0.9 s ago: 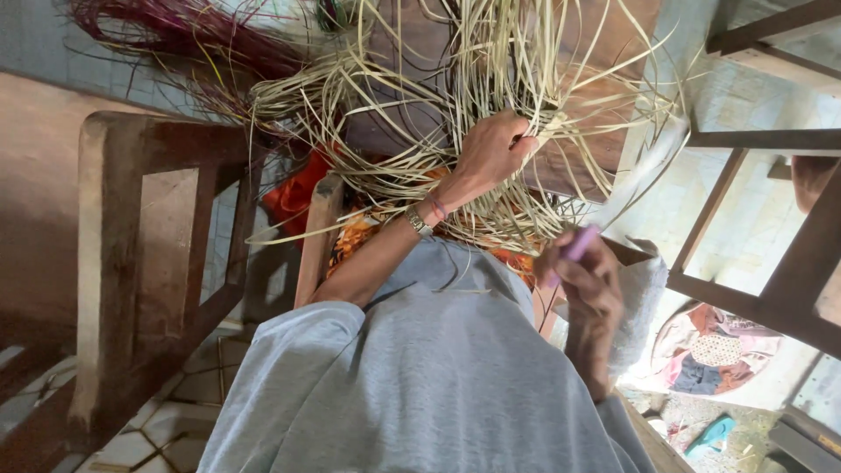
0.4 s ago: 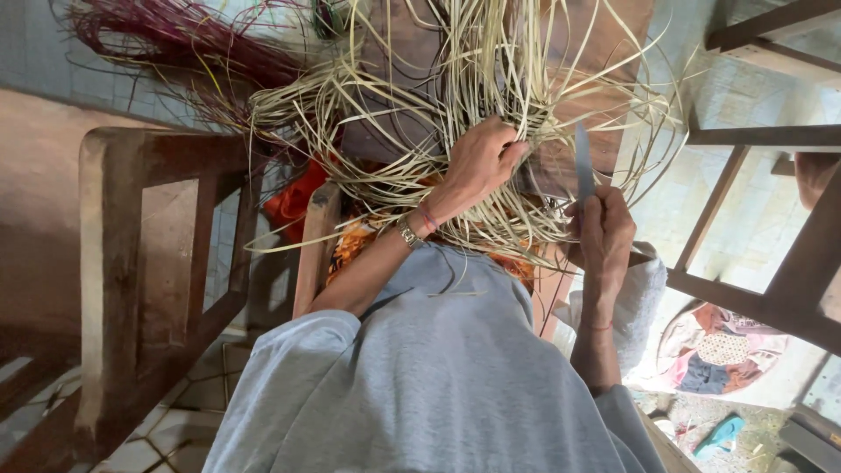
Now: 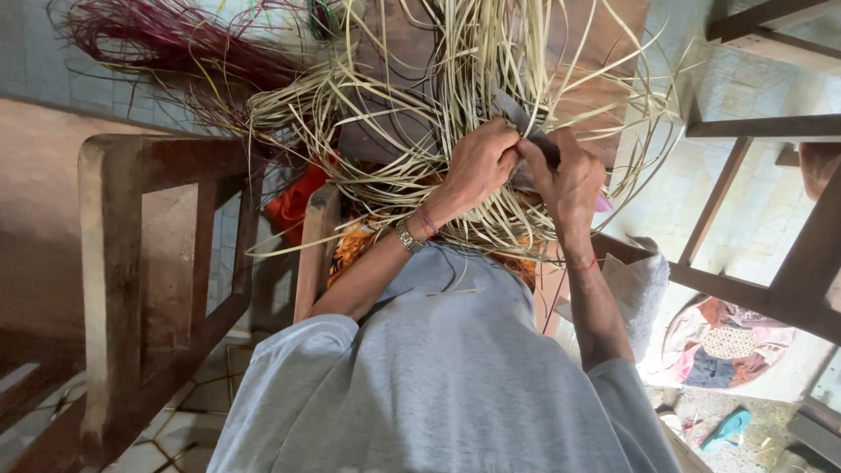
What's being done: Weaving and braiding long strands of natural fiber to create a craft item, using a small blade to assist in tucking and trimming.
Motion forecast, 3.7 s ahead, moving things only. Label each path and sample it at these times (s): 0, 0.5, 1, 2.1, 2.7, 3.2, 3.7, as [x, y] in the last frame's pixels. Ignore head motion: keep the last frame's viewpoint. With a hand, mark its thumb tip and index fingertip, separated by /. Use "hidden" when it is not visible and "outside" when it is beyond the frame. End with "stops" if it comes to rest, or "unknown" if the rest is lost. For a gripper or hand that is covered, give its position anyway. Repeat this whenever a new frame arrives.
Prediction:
knife with purple handle: [545, 142] [564, 129] [612, 117] [683, 161] [663, 135] [731, 151] [593, 161]
pale fiber weaving with loose strands: [486, 134] [489, 140] [497, 152] [497, 152] [497, 152] [497, 152] [505, 147]
single pale fiber strand: hidden [544, 132] [588, 122] [661, 103] [646, 137] [661, 117] hidden
left hand: [518, 146]/[513, 152] [519, 157]/[511, 164] [584, 168]/[567, 124] [573, 86]/[576, 34] [641, 142]/[629, 137] [417, 26]/[426, 11] [534, 140]/[506, 137]
right hand: [520, 143]/[544, 152] [559, 132]/[559, 154] [614, 124]/[603, 154] [710, 136]/[680, 157] [662, 140]/[643, 170] [749, 158]/[712, 184] [581, 160]/[598, 179]

